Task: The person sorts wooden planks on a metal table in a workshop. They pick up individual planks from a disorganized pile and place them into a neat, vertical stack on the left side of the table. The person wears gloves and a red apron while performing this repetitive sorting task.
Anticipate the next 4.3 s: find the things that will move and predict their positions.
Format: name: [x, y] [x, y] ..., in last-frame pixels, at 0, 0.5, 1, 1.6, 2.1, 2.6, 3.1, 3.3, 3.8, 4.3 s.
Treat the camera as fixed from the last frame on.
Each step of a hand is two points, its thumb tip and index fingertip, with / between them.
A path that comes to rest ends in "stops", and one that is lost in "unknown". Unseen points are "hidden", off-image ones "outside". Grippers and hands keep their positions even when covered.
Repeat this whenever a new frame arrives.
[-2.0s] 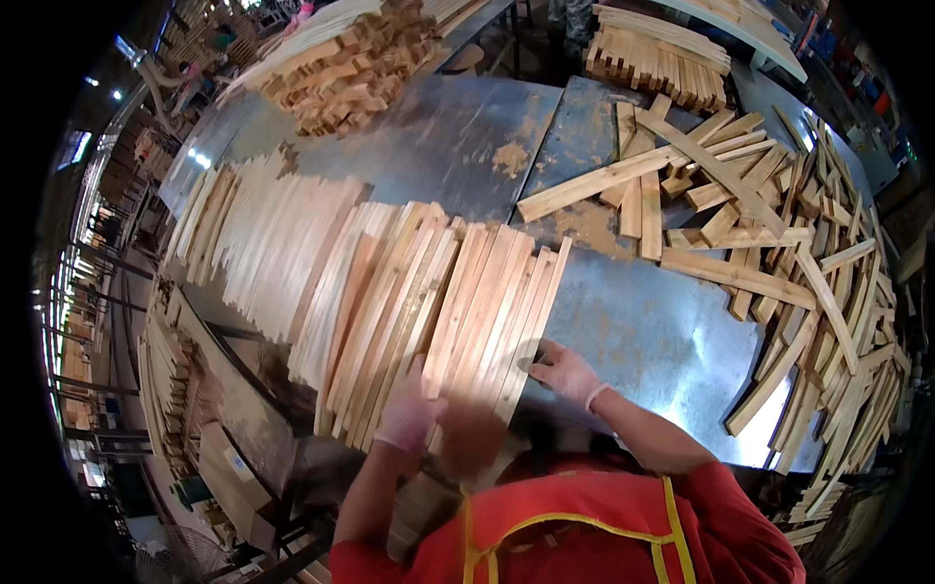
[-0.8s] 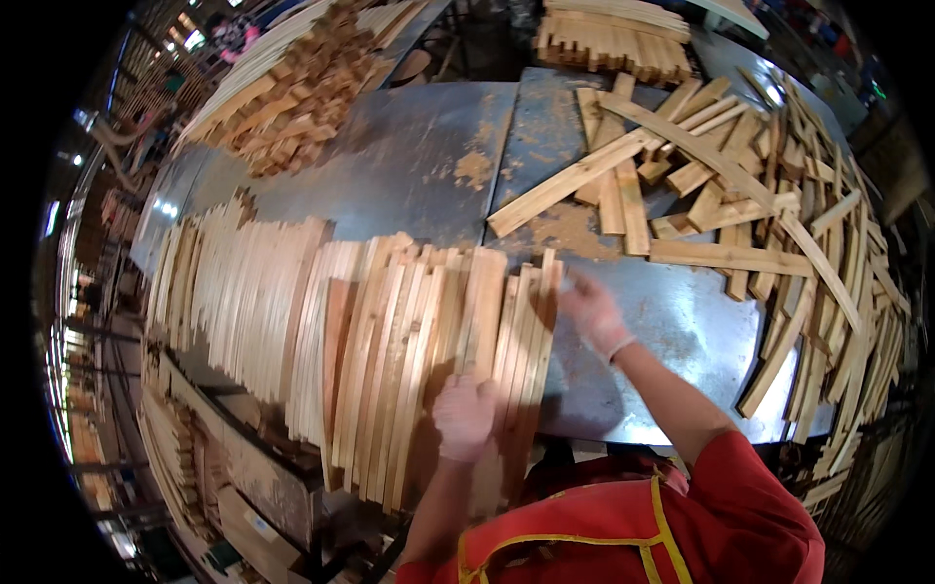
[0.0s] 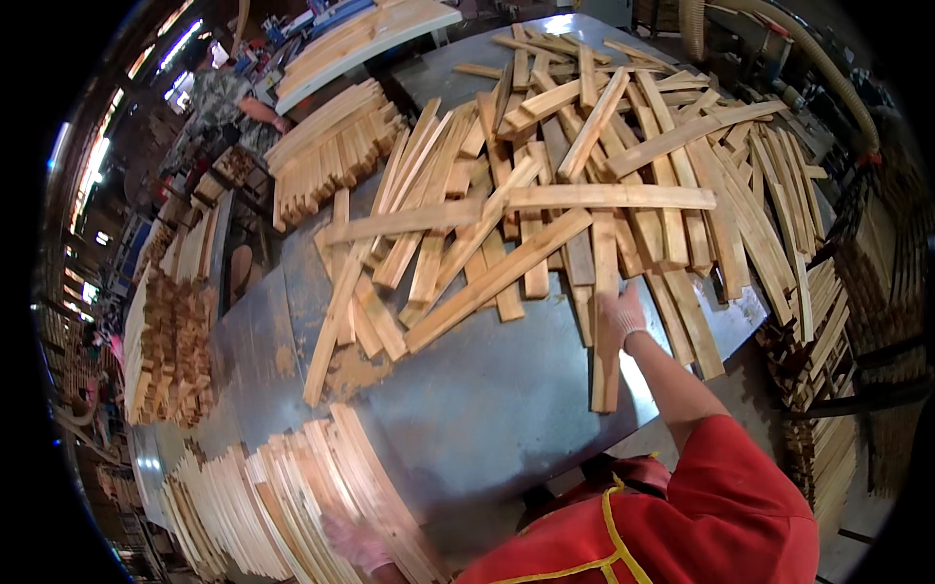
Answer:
pale wooden plank: [605, 310] [515, 411] [384, 479] [394, 500] [394, 500] hidden hidden hidden hidden hidden
pale wooden plank: [614, 197] [614, 197] [614, 197] [555, 304] [418, 403] [386, 498] [395, 494] [395, 494] hidden hidden
pair of tan wooden planks: [500, 279] [500, 279] [500, 279] [500, 279] [500, 279] [470, 382] [459, 411] [435, 413] [410, 498] [410, 498]
grayish wooden plank: [577, 234] [577, 234] [577, 234] [577, 234] [577, 234] [577, 234] [577, 234] [560, 223] [478, 444] [429, 468]
left hand: [361, 520]/[322, 510] [510, 470]/[487, 451] [421, 508]/[381, 495] [509, 487]/[480, 469] [488, 454]/[466, 443] [452, 501]/[410, 485] [485, 425]/[457, 418] [469, 455]/[429, 445] [531, 470]/[496, 449] [503, 499]/[465, 491]
right hand: [601, 295]/[620, 280] [548, 436]/[534, 419] [520, 323]/[523, 289] [534, 314]/[525, 275] [417, 359]/[416, 328] [521, 391]/[498, 357] [525, 340]/[521, 320] [577, 249]/[588, 239] [535, 469]/[531, 442] [480, 498]/[474, 461]

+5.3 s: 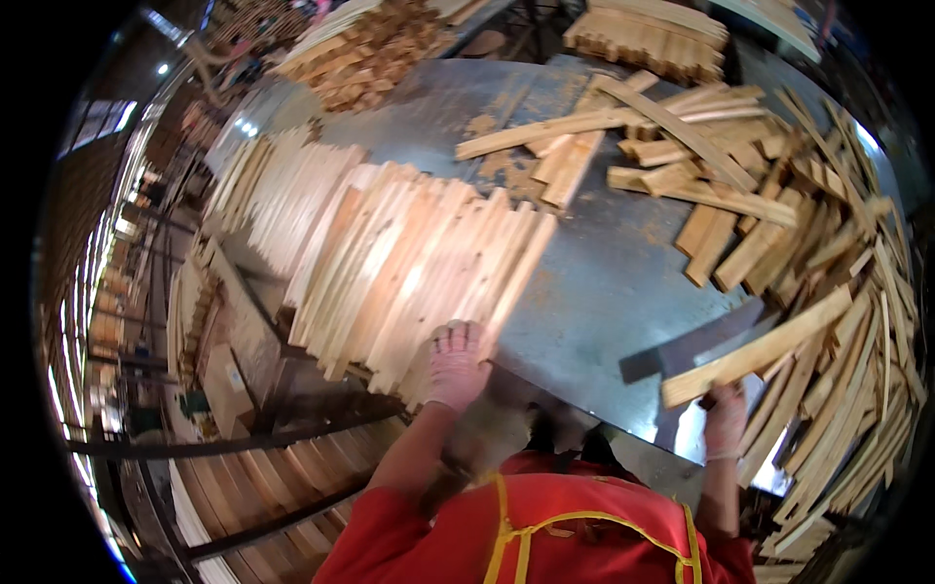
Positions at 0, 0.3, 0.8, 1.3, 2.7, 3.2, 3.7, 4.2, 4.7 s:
long wooden plank: [757, 347] [645, 257] [411, 263] [326, 254] hidden hidden hidden hidden hidden
pale wooden plank: hidden hidden hidden hidden [827, 314] [712, 350] [623, 309] [508, 301] hidden
pale wooden plank: hidden hidden hidden hidden hidden [836, 423] [729, 371] [530, 301] [530, 313]
pair of pale wooden planks: hidden hidden hidden hidden [761, 402] [761, 402] [761, 402] [761, 402] [740, 388]
left hand: [484, 364]/[472, 324] [492, 373]/[487, 334] [386, 314]/[380, 306] [329, 293]/[319, 287] [486, 316]/[479, 275] [646, 407]/[662, 352] [574, 402]/[581, 365] [502, 378]/[483, 336] [602, 400]/[611, 350]
right hand: [716, 384]/[721, 379] [666, 392]/[682, 359] [594, 337]/[594, 298] [583, 268]/[577, 243] [766, 355]/[792, 352] [807, 415]/[840, 414] [691, 402]/[725, 381] [500, 353]/[515, 343] [733, 388]/[769, 392]

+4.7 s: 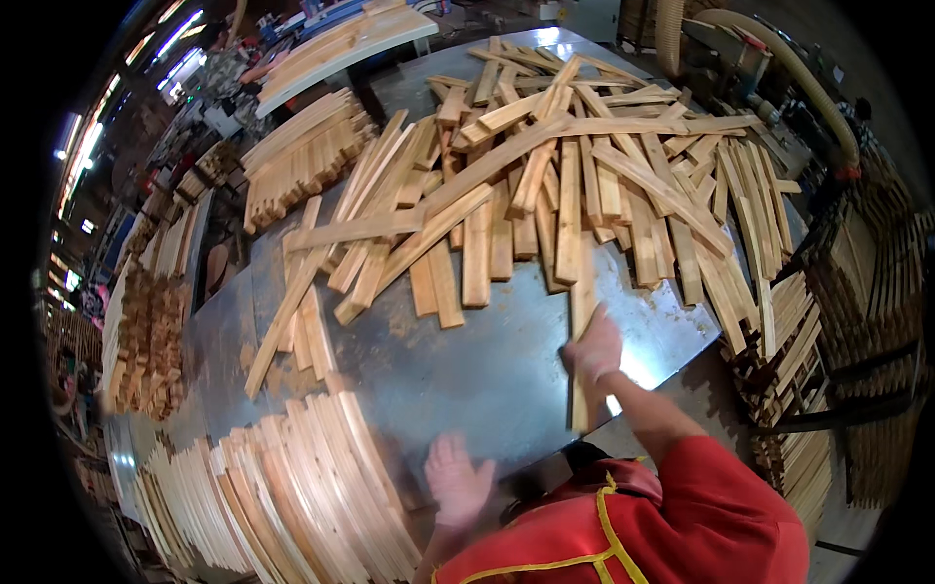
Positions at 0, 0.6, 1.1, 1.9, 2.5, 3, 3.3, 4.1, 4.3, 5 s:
pair of pale wooden planks: [583, 333] [546, 375] [427, 427] [377, 468] hidden hidden hidden hidden hidden hidden
pale wooden plank: [662, 197] [648, 189] [494, 398] [398, 464] [398, 464] [398, 464] [398, 464] hidden hidden hidden
long wooden plank: [489, 168] [489, 168] [489, 168] [489, 168] [462, 156] [480, 261] [447, 385] [420, 421] [420, 421] hidden
pale wooden plank: [716, 124] [716, 124] [716, 124] [716, 124] [716, 124] [716, 124] [716, 124] [617, 190] [545, 242] [406, 442]
left hand: [489, 465]/[452, 433] [528, 459]/[498, 422] [477, 488]/[457, 465] [479, 448]/[443, 428] [485, 434]/[449, 422] [478, 427]/[447, 414] [482, 416]/[449, 414] [521, 384]/[487, 349] [575, 355]/[539, 331] [468, 474]/[422, 458]
right hand: [573, 344]/[605, 309] [665, 221]/[676, 191] [501, 416]/[502, 391] [489, 247]/[494, 221] [499, 144]/[507, 110] [530, 306]/[519, 259] [492, 454]/[491, 421] [622, 200]/[607, 171] [561, 269]/[572, 253] [480, 338]/[451, 300]

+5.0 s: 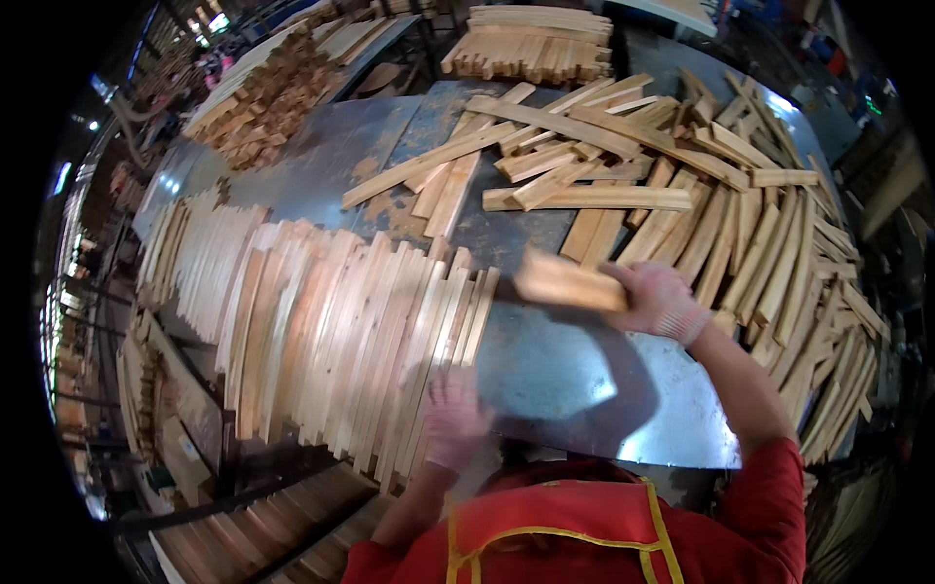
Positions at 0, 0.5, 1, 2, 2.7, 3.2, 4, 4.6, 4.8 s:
pale wooden plank: [470, 347] [462, 365] hidden hidden hidden hidden hidden hidden hidden
tan wooden plank: [584, 288] [558, 338] [720, 183] hidden hidden hidden hidden hidden hidden
tan wooden plank: hidden hidden hidden [630, 375] [507, 351] [320, 356] hidden hidden hidden
long wooden plank: hidden hidden hidden [721, 317] [556, 369] [470, 370] stops
long wooden plank: hidden hidden hidden hidden hidden hidden [777, 365] [692, 374] [582, 365]
long wooden plank: hidden hidden hidden hidden hidden hidden [800, 365] [763, 397] [728, 398]
left hand: [489, 412]/[466, 370] [540, 418]/[546, 410] [572, 431]/[571, 408] [599, 443]/[594, 432] [496, 431]/[486, 419] [341, 417]/[319, 390] [546, 445]/[543, 402] [622, 449]/[618, 423] [548, 459]/[538, 435]
right hand: [610, 316]/[610, 265] [551, 414]/[543, 404] [685, 325]/[686, 311] [648, 393]/[666, 354] [549, 430]/[548, 394] [503, 436]/[509, 407] [747, 378]/[771, 366] [775, 371]/[775, 370] [740, 381]/[749, 365]

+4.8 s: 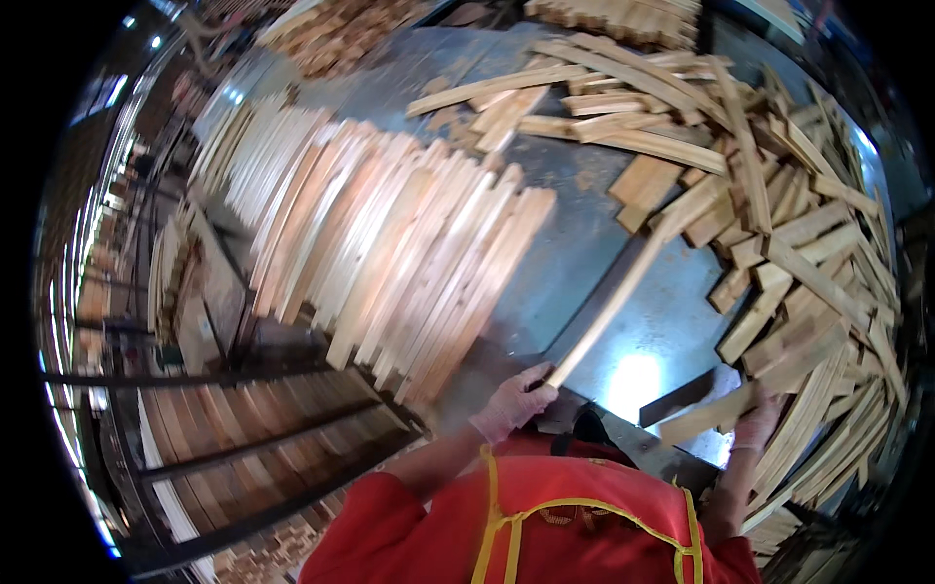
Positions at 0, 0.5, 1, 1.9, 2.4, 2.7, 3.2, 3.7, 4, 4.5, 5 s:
long wooden plank: [611, 307] [496, 307] [466, 290] [384, 243] [351, 243] [350, 240] [350, 240] hidden hidden hidden hidden
long wooden plank: [745, 394] [511, 316] [500, 302] [506, 289] [512, 296] hidden hidden hidden hidden hidden hidden
pale wooden plank: hidden hidden hidden hidden hidden [452, 274] [445, 190] [365, 240] [354, 256] hidden hidden
pale wooden plank: hidden hidden hidden hidden hidden hidden hidden [472, 258] [471, 249] [387, 223] hidden
left hand: [551, 392]/[549, 368] [449, 422]/[450, 416] [415, 423]/[432, 395] [397, 309]/[374, 270] [364, 291]/[337, 253] [413, 299]/[399, 265] [454, 200]/[440, 188] [384, 250]/[359, 219] [463, 283]/[450, 267] [369, 268]/[349, 229] [546, 343]/[559, 289]
right hand: [761, 380]/[774, 368] [510, 325]/[523, 299] [514, 318]/[529, 293] [517, 323]/[514, 295] [545, 277]/[552, 260] [531, 211]/[528, 189] [530, 298]/[544, 260] [532, 169]/[550, 148] [532, 168]/[545, 153] [532, 283]/[558, 260] [720, 305]/[755, 309]

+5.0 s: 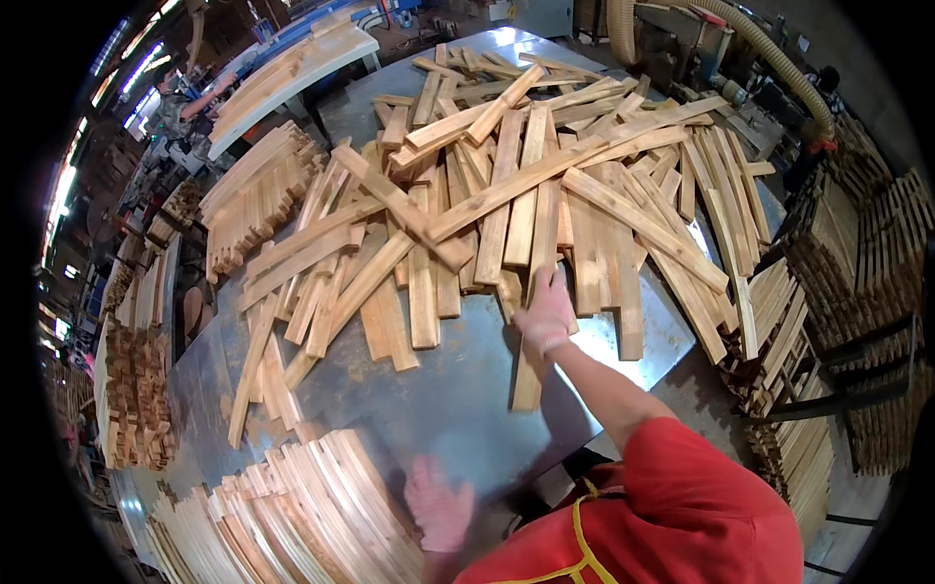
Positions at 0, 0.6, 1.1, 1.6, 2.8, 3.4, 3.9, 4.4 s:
long wooden plank: [539, 292] [481, 384] [389, 492] [382, 478] hidden hidden hidden hidden
pale wooden plank: [646, 226] [595, 251] [465, 422] [393, 475] [406, 501] hidden hidden hidden
knotty tan wooden plank: [519, 187] [519, 187] [519, 187] [392, 356] outside hidden hidden hidden
tan wooden plank: hidden hidden hidden hidden [430, 395] [406, 465] [398, 476] hidden
pale wooden plank: hidden hidden hidden hidden hidden [603, 236] [572, 188] [482, 420]
left hand: [469, 489]/[428, 458] [490, 479]/[464, 454] [450, 532]/[411, 525] [434, 520]/[407, 506] outside/[279, 583] [453, 525]/[410, 501] [439, 527]/[403, 506] [449, 518]/[411, 507]
right hand: [519, 314]/[541, 278] [624, 279]/[620, 254] [463, 419]/[463, 404] [449, 377]/[435, 346] [450, 431]/[427, 376] [529, 376]/[514, 348] [593, 241]/[602, 207] [504, 456]/[486, 408]

